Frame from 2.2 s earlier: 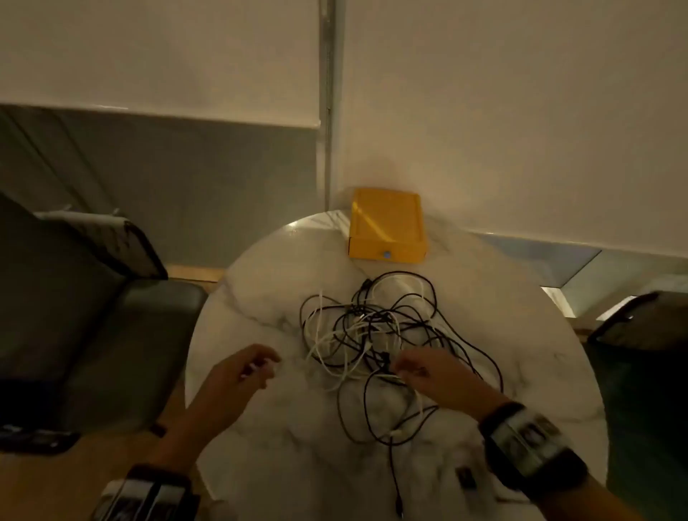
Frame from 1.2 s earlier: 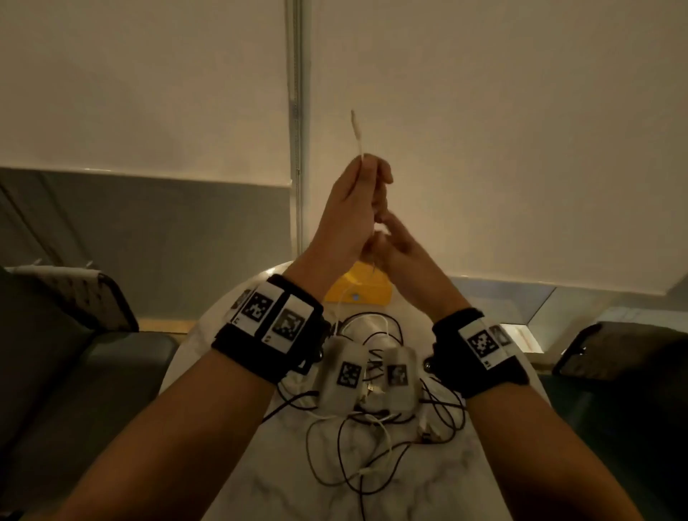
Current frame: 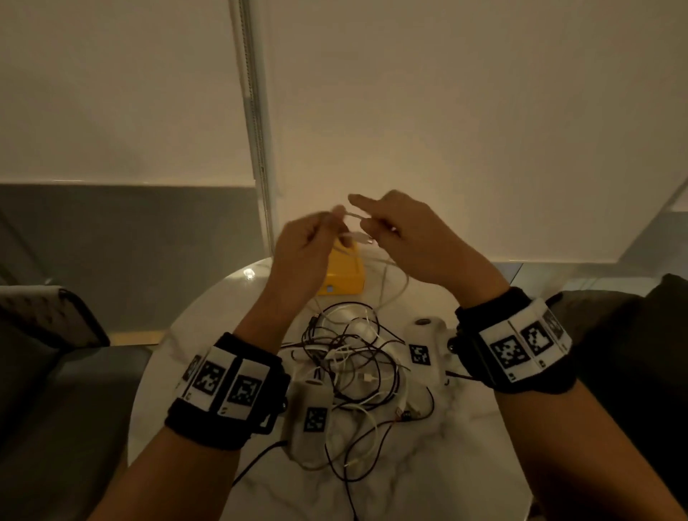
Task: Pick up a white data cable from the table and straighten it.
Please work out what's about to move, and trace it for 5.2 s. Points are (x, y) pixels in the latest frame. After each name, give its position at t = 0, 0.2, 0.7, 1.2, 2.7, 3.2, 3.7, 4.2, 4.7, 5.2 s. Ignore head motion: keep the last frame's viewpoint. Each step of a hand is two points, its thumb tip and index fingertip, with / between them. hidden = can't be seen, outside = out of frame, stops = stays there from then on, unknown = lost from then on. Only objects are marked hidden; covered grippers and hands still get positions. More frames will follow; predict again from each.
thin white data cable: (392, 265) (346, 222) (309, 328) (276, 329) (265, 266) (333, 246) (252, 307) (287, 294) (284, 307) (279, 322)
white USB cable with orange plug insert: hidden hidden hidden (398, 396) (374, 171) (363, 192) (385, 65) (342, 151) (362, 141) (383, 318)
left hand: (337, 205)/(356, 238) (227, 128)/(252, 153) (218, 183)/(208, 207) (265, 248)/(285, 253) (195, 176)/(233, 205) (320, 173)/(305, 200) (228, 178)/(220, 210) (293, 178)/(242, 172) (330, 171)/(311, 146) (227, 172)/(241, 206)
right hand: (366, 218)/(350, 194) (379, 285)/(379, 300) (465, 358)/(487, 378) (413, 399)/(392, 390) (407, 165)/(395, 181) (359, 213)/(355, 215) (428, 105)/(414, 113) (366, 160)/(366, 172) (407, 116)/(389, 134) (517, 402)/(523, 397)

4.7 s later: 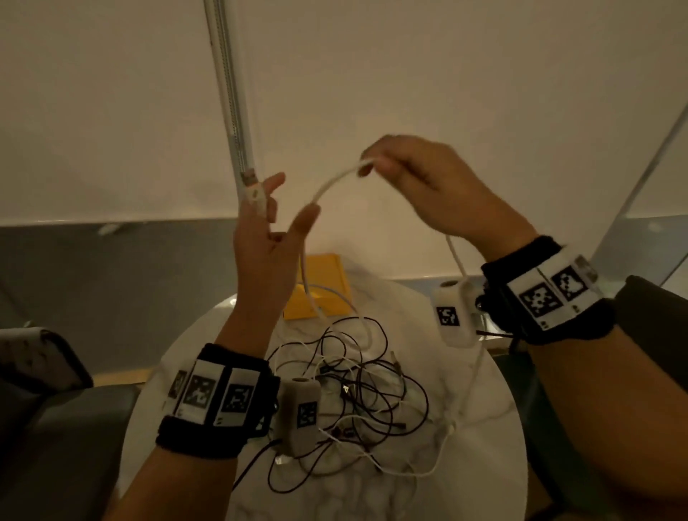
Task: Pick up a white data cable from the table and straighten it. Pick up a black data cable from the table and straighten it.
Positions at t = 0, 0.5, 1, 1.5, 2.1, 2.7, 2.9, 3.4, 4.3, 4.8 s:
thin white data cable: (276, 326) (273, 340) (269, 384) (272, 376) (239, 366) (250, 357) (254, 353) (263, 345) (282, 324) (318, 367)
white USB cable with orange plug insert: (339, 175) (369, 331) (311, 346) (310, 393) (287, 395) (348, 424) (355, 431) (318, 378) (337, 372) (353, 411)
white data cable: hidden hidden hidden hidden (289, 378) (317, 296) (312, 291) (377, 165) (377, 248) (353, 355)
left hand: (312, 202)/(295, 181) (220, 207)/(235, 236) (141, 225)/(164, 257) (213, 269)/(235, 288) (226, 269)/(238, 291) (284, 219)/(323, 217) (275, 211)/(310, 222) (221, 215)/(241, 242) (268, 207)/(283, 206) (273, 244)/(297, 266)
right hand: (374, 154)/(361, 168) (501, 403)/(507, 398) (342, 349)/(348, 398) (367, 400)/(362, 404) (291, 377)/(296, 389) (299, 240)/(290, 245) (293, 242)/(298, 264) (409, 154)/(409, 142) (423, 310)/(425, 352) (376, 328)/(345, 333)

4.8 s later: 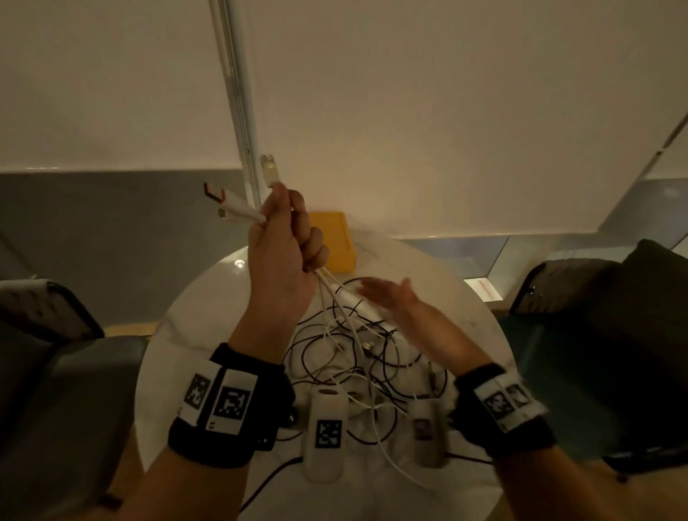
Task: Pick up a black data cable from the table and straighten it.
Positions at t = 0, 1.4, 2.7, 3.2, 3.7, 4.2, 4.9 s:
thin white data cable: (325, 317) hidden hidden hidden hidden (245, 293) (272, 292)
white USB cable with orange plug insert: (360, 360) (324, 384) (293, 341) (323, 320) (317, 293) (267, 326) (312, 337)
white data cable: (360, 306) (407, 410) (342, 401) (353, 386) (366, 400) (307, 420) (332, 432)
black data cable with yellowish plug: hidden (308, 306) (348, 192) (321, 239) (310, 243) (333, 244) (364, 263)
left hand: (277, 188)/(302, 212) (208, 237)/(234, 266) (197, 212)/(219, 230) (275, 178)/(297, 186) (285, 172)/(302, 181) (124, 145)/(171, 187) (155, 123)/(206, 149)
right hand: (384, 280)/(352, 286) (316, 283)/(316, 296) (449, 207)/(433, 217) (361, 170)/(342, 172) (278, 193)/(272, 179) (383, 255)/(388, 268) (457, 286)/(470, 336)

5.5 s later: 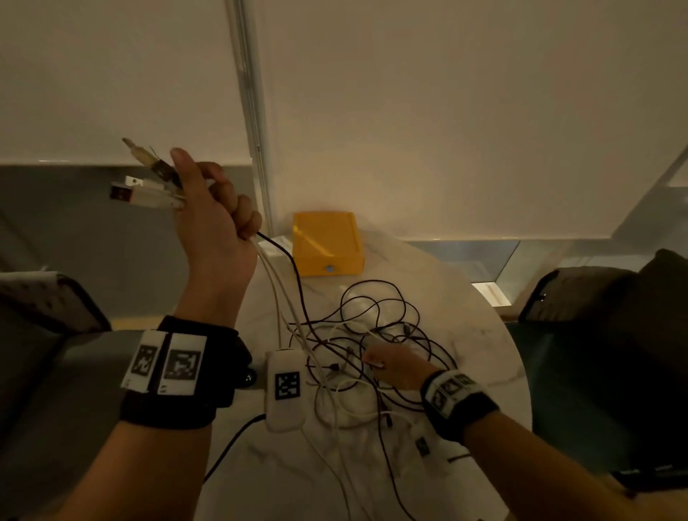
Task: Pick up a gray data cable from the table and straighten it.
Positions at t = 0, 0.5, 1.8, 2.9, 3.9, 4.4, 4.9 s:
thin white data cable: (278, 317) (285, 303) hidden hidden hidden hidden hidden
white USB cable with orange plug insert: (312, 354) (298, 323) (280, 329) (322, 310) (348, 319) (331, 409) (308, 437)
black data cable with yellowish plug: (339, 354) (329, 373) (315, 364) (346, 358) (380, 408) (353, 416) (325, 416)
white charging cable: (371, 360) (342, 217) (428, 205) (337, 232) (375, 201) (388, 324) (309, 342)
black data cable: (427, 386) (427, 386) (427, 386) (427, 386) (427, 386) (427, 386) (342, 367)
left hand: (180, 154)/(222, 186) (289, 176)/(292, 178) (307, 210)/(312, 233) (253, 167)/(293, 196) (314, 135)/(341, 173) (172, 146)/(221, 176) (223, 163)/(256, 199)
right hand: (373, 371)/(367, 363) (332, 209)/(338, 229) (441, 177)/(437, 198) (337, 231)/(341, 254) (410, 192)/(413, 227) (518, 461)/(529, 465) (343, 372)/(356, 359)

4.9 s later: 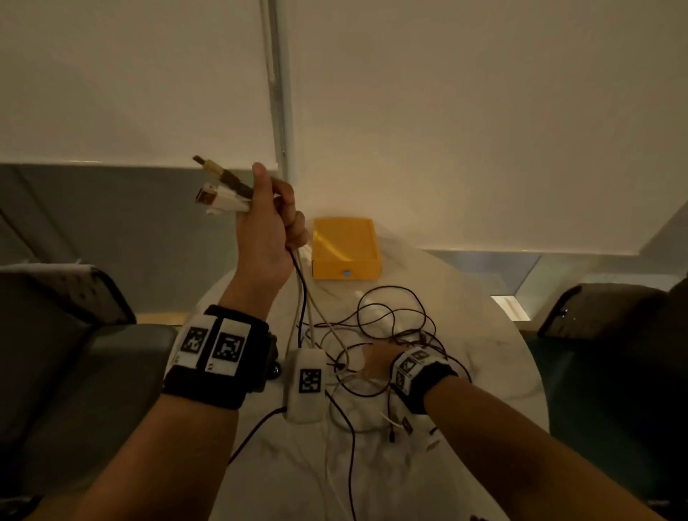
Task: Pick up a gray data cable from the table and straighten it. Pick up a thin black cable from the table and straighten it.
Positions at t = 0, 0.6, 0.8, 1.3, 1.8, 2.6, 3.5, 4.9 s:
white USB cable with orange plug insert: (326, 430) (336, 328) (348, 313) (336, 316) (334, 351) (335, 308) (334, 420) (278, 394)
black data cable with yellowish plug: (342, 410) (347, 426) (363, 402) (354, 415) (277, 281) (344, 298) (346, 401) (286, 394)
white charging cable: (333, 335) (322, 323) (319, 414) hidden hidden hidden hidden hidden
black data cable: (360, 365) (385, 176) (431, 237) (422, 320) (377, 340) (343, 229) (446, 300) (307, 377)
gray data cable: (345, 426) (345, 426) (345, 426) (345, 426) (345, 426) (345, 426) (345, 426) (427, 265)
left hand: (257, 167)/(286, 201) (330, 184)/(367, 207) (311, 171)/(332, 177) (305, 175)/(323, 196) (369, 235)/(372, 261) (303, 161)/(328, 158) (202, 162)/(240, 193) (152, 158)/(183, 200)
right hand: (358, 375)/(370, 363) (388, 162)/(390, 188) (449, 225)/(471, 248) (453, 370)/(456, 376) (326, 188)/(320, 201) (341, 180)/(324, 188) (549, 362)/(577, 396) (470, 227)/(475, 229)

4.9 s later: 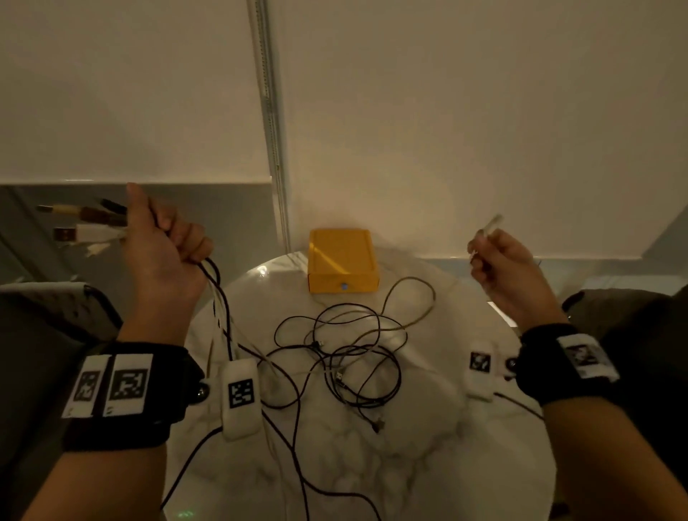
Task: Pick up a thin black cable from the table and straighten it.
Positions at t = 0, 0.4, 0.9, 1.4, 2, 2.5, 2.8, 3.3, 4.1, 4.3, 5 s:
white USB cable with orange plug insert: (269, 430) (273, 446) (272, 472) (281, 456) (309, 350) (310, 362) (319, 361) (285, 326) (291, 435) (329, 335) (272, 408)
black data cable with yellowish plug: (277, 430) (279, 440) (289, 446) (292, 456) (317, 345) (316, 350) (328, 350) (301, 426) (309, 443) (310, 439) (279, 426)
black data cable: (298, 414) (311, 430) (286, 454) (291, 489) (303, 490) (314, 492) (311, 487) (310, 492) (318, 498) (307, 501) (310, 491)
gray data cable: (425, 285) (458, 421) (331, 431) (359, 246) (416, 163) (427, 279) (360, 271) (373, 270) (421, 323) (410, 233) (418, 307)
left hand: (132, 185)/(165, 228) (102, 197)/(137, 237) (174, 204)/(197, 246) (316, 214)/(323, 215) (333, 214)/(347, 218) (277, 202)/(298, 238) (287, 199)/(331, 205) (205, 150)/(240, 192) (273, 145)/(291, 184) (397, 183)/(401, 195) (205, 133)/(253, 141)
right hand: (468, 244)/(473, 246) (504, 419)/(498, 403) (321, 407)/(323, 403) (339, 221)/(335, 242) (433, 156)/(424, 188) (398, 209)/(390, 244) (364, 191)/(355, 209) (411, 271)/(420, 307) (471, 160)/(477, 196) (401, 136)/(406, 171) (514, 430)/(499, 427)

